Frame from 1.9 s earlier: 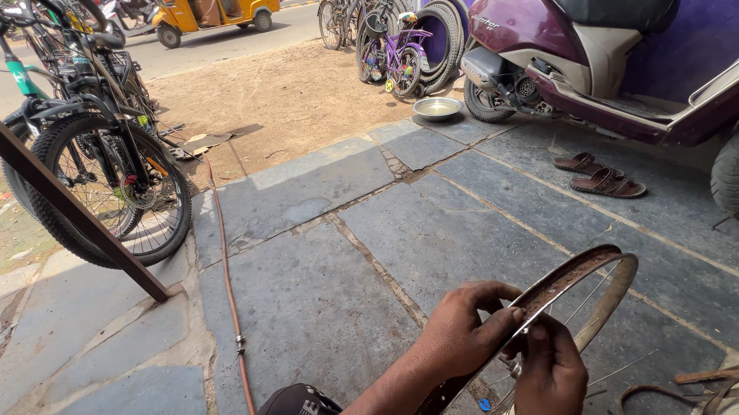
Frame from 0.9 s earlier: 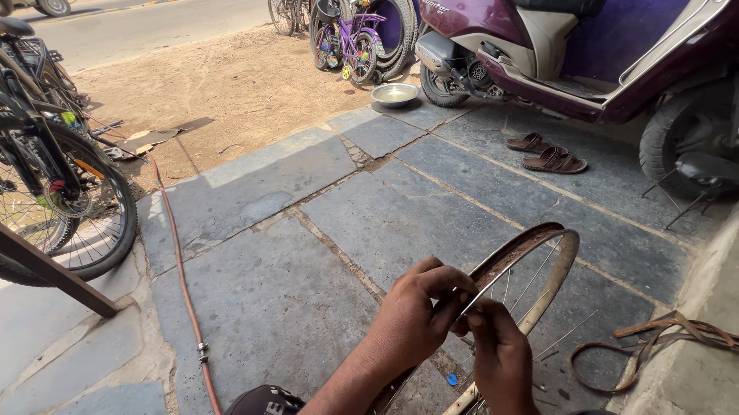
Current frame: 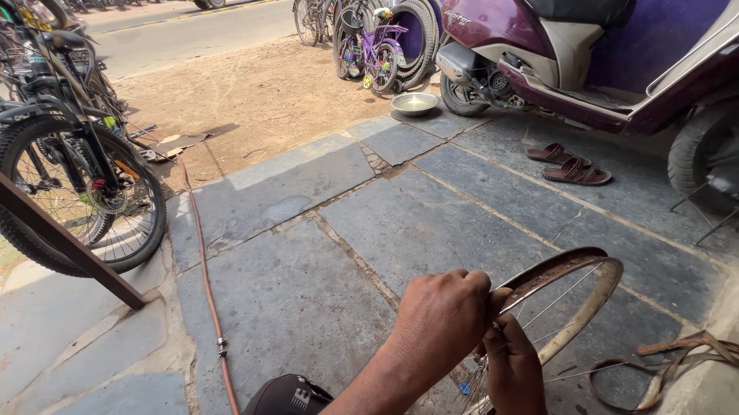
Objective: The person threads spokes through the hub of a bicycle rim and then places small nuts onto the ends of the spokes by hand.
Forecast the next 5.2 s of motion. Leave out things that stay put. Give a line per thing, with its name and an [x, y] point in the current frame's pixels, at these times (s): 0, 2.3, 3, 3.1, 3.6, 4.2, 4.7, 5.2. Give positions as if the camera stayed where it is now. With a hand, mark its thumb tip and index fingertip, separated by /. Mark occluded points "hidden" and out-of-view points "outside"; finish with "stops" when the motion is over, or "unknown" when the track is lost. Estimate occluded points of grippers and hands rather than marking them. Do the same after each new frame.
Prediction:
rusty bicycle wheel rim with hub and spokes: [537, 323] [478, 323] [510, 350] [507, 348] [539, 341] [482, 326] stops
round metal spoke wrench: hidden outside outside outside [606, 411] [581, 397] [550, 362] [517, 297]
left hand: [504, 294]/[471, 308] [429, 329]/[411, 286] [485, 328]/[459, 298] [478, 331]/[455, 301] [527, 296]/[544, 260] [464, 292]/[449, 269] [486, 270]/[462, 261] [501, 244]/[488, 249]
right hand: [488, 327]/[480, 338] outside outside outside [608, 411]/[599, 396] [589, 399]/[582, 386] [561, 363]/[552, 358] [505, 309]/[519, 305]

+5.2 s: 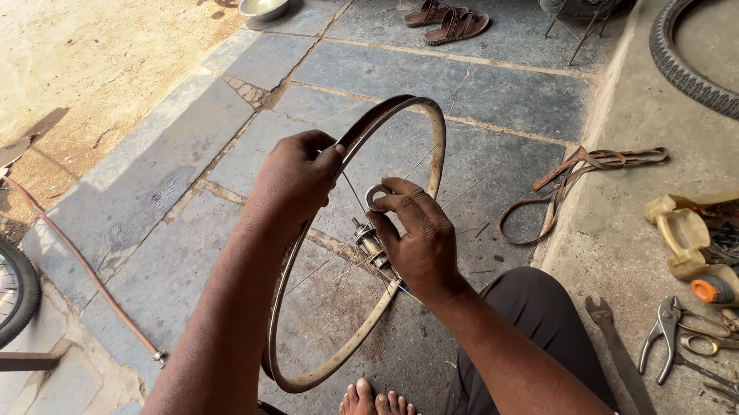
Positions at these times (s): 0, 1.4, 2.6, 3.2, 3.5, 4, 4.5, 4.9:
round metal spoke wrench: [378, 197] [382, 198] [388, 202] [351, 190] [344, 183] [323, 179] [316, 183] [313, 183]
left hand: [340, 148]/[339, 156] [339, 145]/[342, 143] [333, 147]/[335, 143] [332, 151]/[332, 146] [332, 152]/[330, 148] [313, 156]/[312, 152] [306, 160]/[306, 153] [304, 161]/[305, 156]
right hand: [370, 213]/[381, 204] [373, 213]/[382, 199] [378, 218]/[397, 190] [346, 204]/[361, 182] [336, 200]/[349, 177] [318, 191]/[331, 179] [315, 193]/[319, 181] [321, 185]/[318, 180]

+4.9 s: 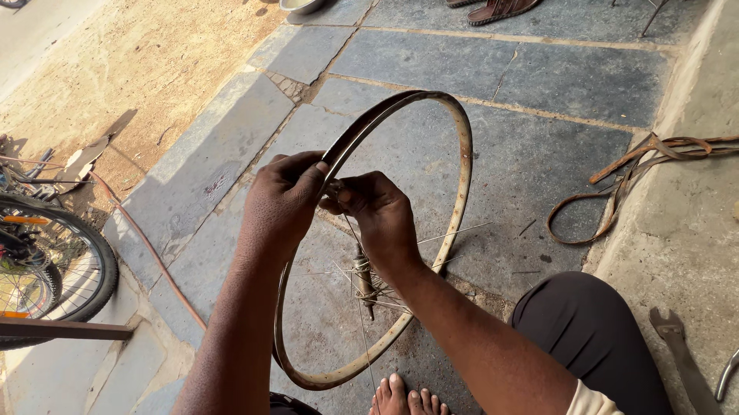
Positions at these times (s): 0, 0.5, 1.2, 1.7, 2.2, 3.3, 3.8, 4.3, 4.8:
round metal spoke wrench: [334, 189] [331, 195] [331, 204] [342, 196] [350, 209] [346, 218] stops
left hand: [323, 167]/[325, 160] [322, 167]/[322, 162] [428, 292]/[399, 273] [428, 273]/[418, 258] [432, 263]/[419, 248] [418, 236]/[413, 233] [418, 242]/[405, 227] [409, 244]/[402, 235] [404, 240]/[398, 224]
right hand: [341, 191]/[339, 185] [339, 189]/[338, 181] [316, 213]/[336, 189] [349, 180]/[344, 201] [354, 196]/[348, 198] [351, 209]/[345, 209] [347, 222]/[346, 215] [349, 220]/[348, 217] [346, 224]/[344, 209]

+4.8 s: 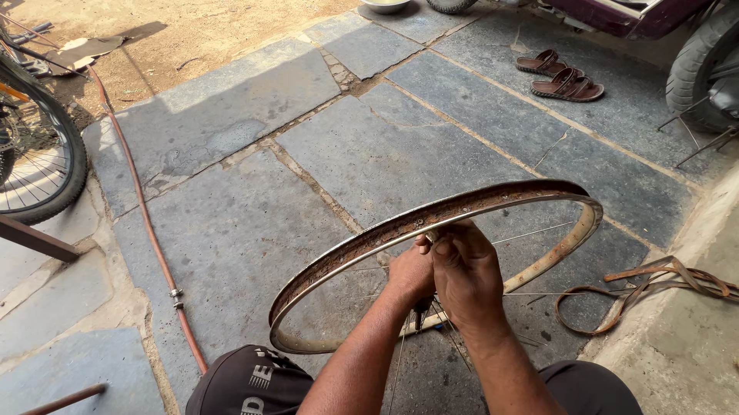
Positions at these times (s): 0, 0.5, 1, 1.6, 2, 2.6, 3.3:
rusty bicycle wheel rim with hub and spokes: [436, 265] [439, 267] [435, 266] [441, 273] [438, 266] [444, 297] [464, 292]
round metal spoke wrench: [433, 236] [439, 234] [434, 236] [445, 250] [439, 233] [443, 241] [448, 250]
left hand: [439, 271]/[434, 252] [422, 266]/[427, 243] [428, 263]/[426, 244] [430, 266]/[432, 256] [435, 263]/[430, 253] [420, 267]/[415, 265] [460, 267]/[452, 264]
right hand: [440, 244]/[436, 226] [454, 240]/[438, 228] [446, 240]/[440, 221] [454, 230]/[439, 229] [449, 238]/[440, 221] [449, 281]/[437, 258] [458, 242]/[453, 240]

